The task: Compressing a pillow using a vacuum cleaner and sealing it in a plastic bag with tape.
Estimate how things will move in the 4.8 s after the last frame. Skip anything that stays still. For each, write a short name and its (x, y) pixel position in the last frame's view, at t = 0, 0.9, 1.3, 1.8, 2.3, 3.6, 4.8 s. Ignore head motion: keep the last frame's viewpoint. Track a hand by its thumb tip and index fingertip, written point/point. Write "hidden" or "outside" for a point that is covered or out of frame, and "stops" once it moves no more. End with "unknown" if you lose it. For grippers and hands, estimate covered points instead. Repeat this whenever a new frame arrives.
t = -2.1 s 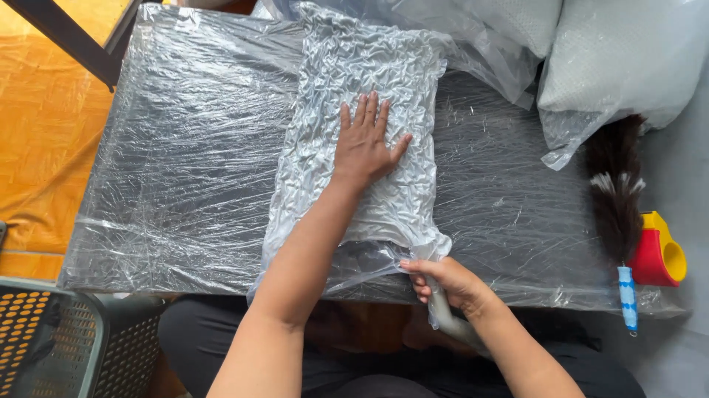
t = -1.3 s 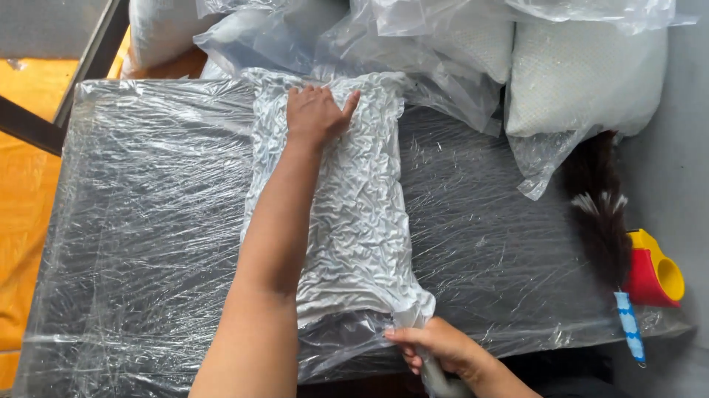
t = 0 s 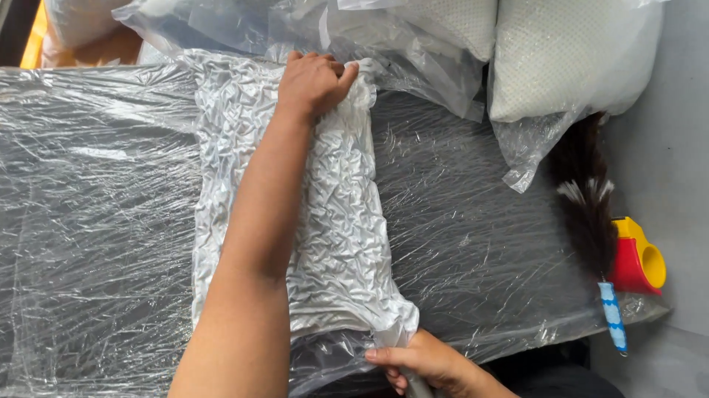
white pillow in clear plastic bag: (297, 199) (300, 217) (304, 235) (292, 234) (298, 221) (304, 240) (305, 230)
grey vacuum hose with nozzle: (419, 389) outside outside outside outside outside outside
left hand: (352, 64)/(339, 82) (261, 161)/(200, 150) (281, 225)/(202, 217) (387, 224)/(359, 180) (380, 216)/(362, 173) (251, 284)/(222, 288) (350, 185)/(331, 185)
right hand: (373, 358)/(375, 361) (377, 352)/(390, 359) (382, 357)/(396, 360) (379, 351)/(400, 359) (375, 342)/(395, 352) (385, 358)/(401, 364) (381, 355)/(400, 364)

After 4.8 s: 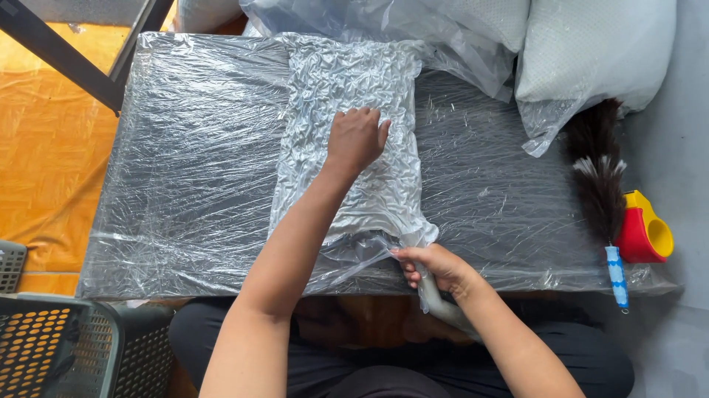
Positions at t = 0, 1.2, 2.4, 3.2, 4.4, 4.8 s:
white pillow in clear plastic bag: (350, 149) (352, 142) (357, 142) (356, 152) (349, 163) (346, 170)
grey vacuum hose with nozzle: (436, 305) (427, 291) (432, 289) (441, 305) (437, 323) (437, 322)
left hand: (388, 124)/(374, 126) (400, 50)/(370, 55) (373, 38)/(348, 64) (416, 97)/(406, 77) (442, 330)/(432, 314) (448, 312)/(445, 300)
right hand: (395, 252)/(409, 261) (391, 263)/(404, 271) (396, 262)/(406, 270) (399, 260)/(416, 274) stops

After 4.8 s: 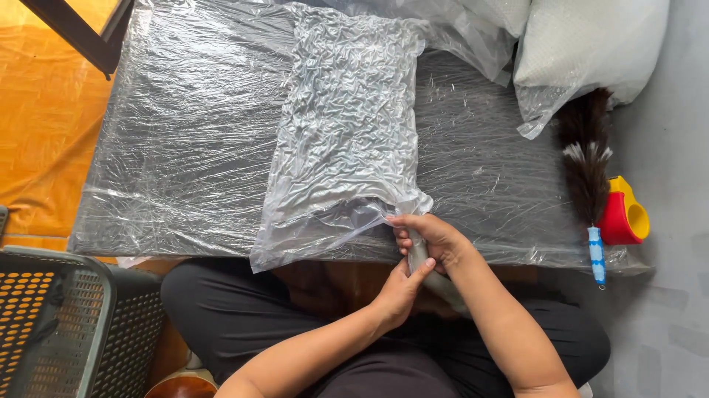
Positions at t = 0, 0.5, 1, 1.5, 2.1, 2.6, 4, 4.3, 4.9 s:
white pillow in clear plastic bag: (348, 124) (351, 122) (347, 119) (352, 111) (360, 113) (358, 122) (360, 114) (357, 119) (379, 179)
grey vacuum hose with nozzle: (425, 273) (426, 278) (424, 283) (436, 304) (385, 314) (382, 267) (185, 338) stops
left hand: (436, 262)/(434, 256) (431, 270)/(434, 271) (430, 276)/(433, 269) (449, 326)/(447, 307) (373, 313)/(380, 306) (356, 257)/(354, 265) (351, 268)/(354, 268) (274, 308)/(291, 304) outside
right hand: (390, 218)/(405, 229) (394, 216)/(398, 225) (393, 213)/(395, 217) (399, 195)/(406, 198) (424, 200)/(434, 210) (418, 202)/(439, 212) (430, 198)/(437, 208) (429, 202)/(439, 208) (392, 283)/(394, 283)

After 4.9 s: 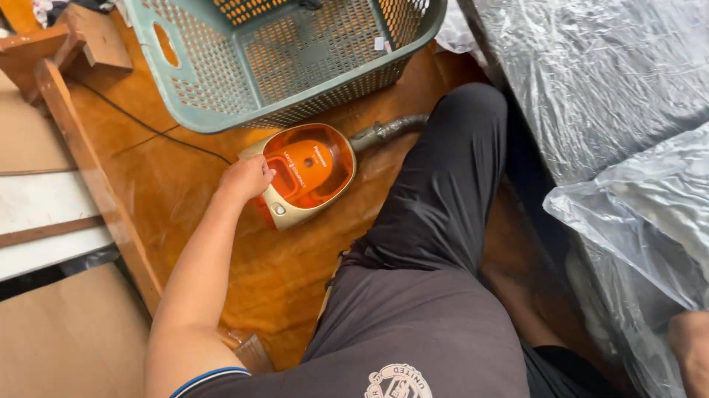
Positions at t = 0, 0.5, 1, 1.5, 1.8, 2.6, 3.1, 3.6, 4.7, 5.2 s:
white pillow in clear plastic bag: (659, 216) (653, 201) outside outside outside outside outside outside outside outside
left hand: (270, 176)/(262, 178) (283, 204)/(269, 178) (289, 217)/(269, 200) (335, 179)/(315, 193) (664, 152)/(633, 128) outside outside outside outside (692, 365)/(682, 346)
right hand: (521, 282)/(520, 282) (503, 266)/(515, 251) outside outside outside/(706, 321) (694, 277)/(705, 275) (655, 255)/(630, 270) outside/(673, 298) (707, 354)/(699, 348) (706, 354)/(691, 356)

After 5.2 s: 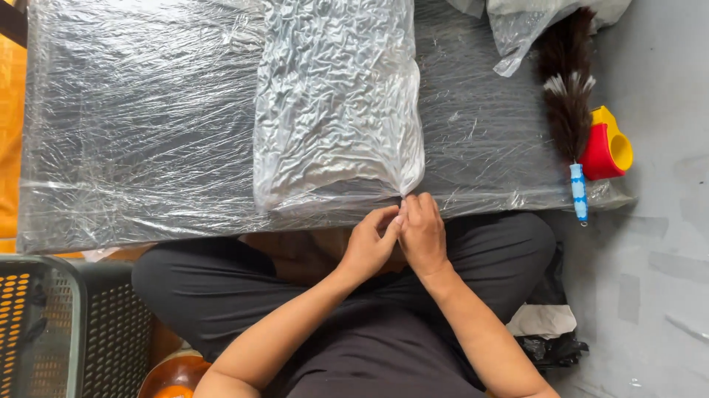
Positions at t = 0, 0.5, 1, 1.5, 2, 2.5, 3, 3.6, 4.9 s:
left hand: (404, 220)/(400, 211) (409, 210)/(405, 196) (408, 208)/(402, 200) (401, 203)/(402, 200) (397, 201)/(402, 203) (396, 199)/(405, 207) (398, 201)/(405, 207) (403, 211)/(409, 214) (357, 207)/(366, 209)
right hand: (403, 204)/(405, 211) (406, 208)/(405, 192) (401, 212)/(401, 213) (390, 231)/(391, 220) (407, 199)/(422, 184) (396, 176)/(399, 153) (398, 176)/(400, 153) (407, 194)/(413, 163) outside

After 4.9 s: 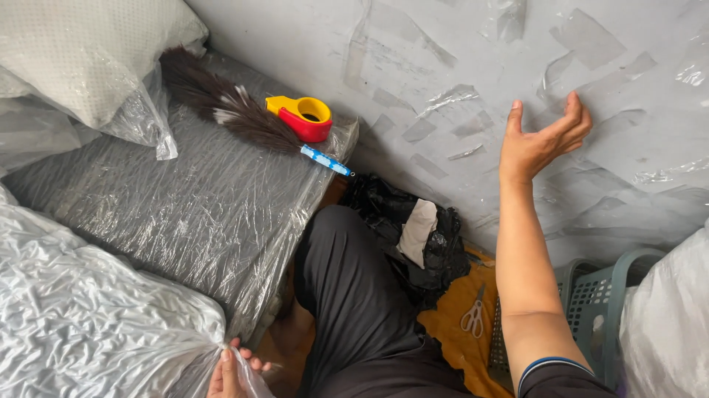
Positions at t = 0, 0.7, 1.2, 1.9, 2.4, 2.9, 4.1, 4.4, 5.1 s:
white pillow in clear plastic bag: (78, 315) (77, 319) (80, 319) (74, 321) (74, 358) (92, 355) (105, 363) (104, 363) (116, 368)
strip of clear tape: (553, 80) (553, 86) (538, 120) (422, 167) (324, 271) (298, 328) (245, 354) (256, 355) (250, 383)
left hand: (225, 356)/(235, 342) (227, 359)/(237, 344) (227, 356)/(237, 344) (238, 353)/(246, 339) (239, 359)/(252, 344) (245, 361)/(260, 351) (235, 360)/(261, 358) (239, 362)/(263, 361) (239, 388)/(266, 378)
right hand: (515, 107)/(565, 95) (528, 112)/(531, 110) (525, 115)/(547, 113) (428, 172)/(438, 152) (322, 266)/(318, 259) (282, 316)/(297, 314) (253, 348)/(261, 346) (258, 340)/(258, 345) (250, 390)/(245, 379)

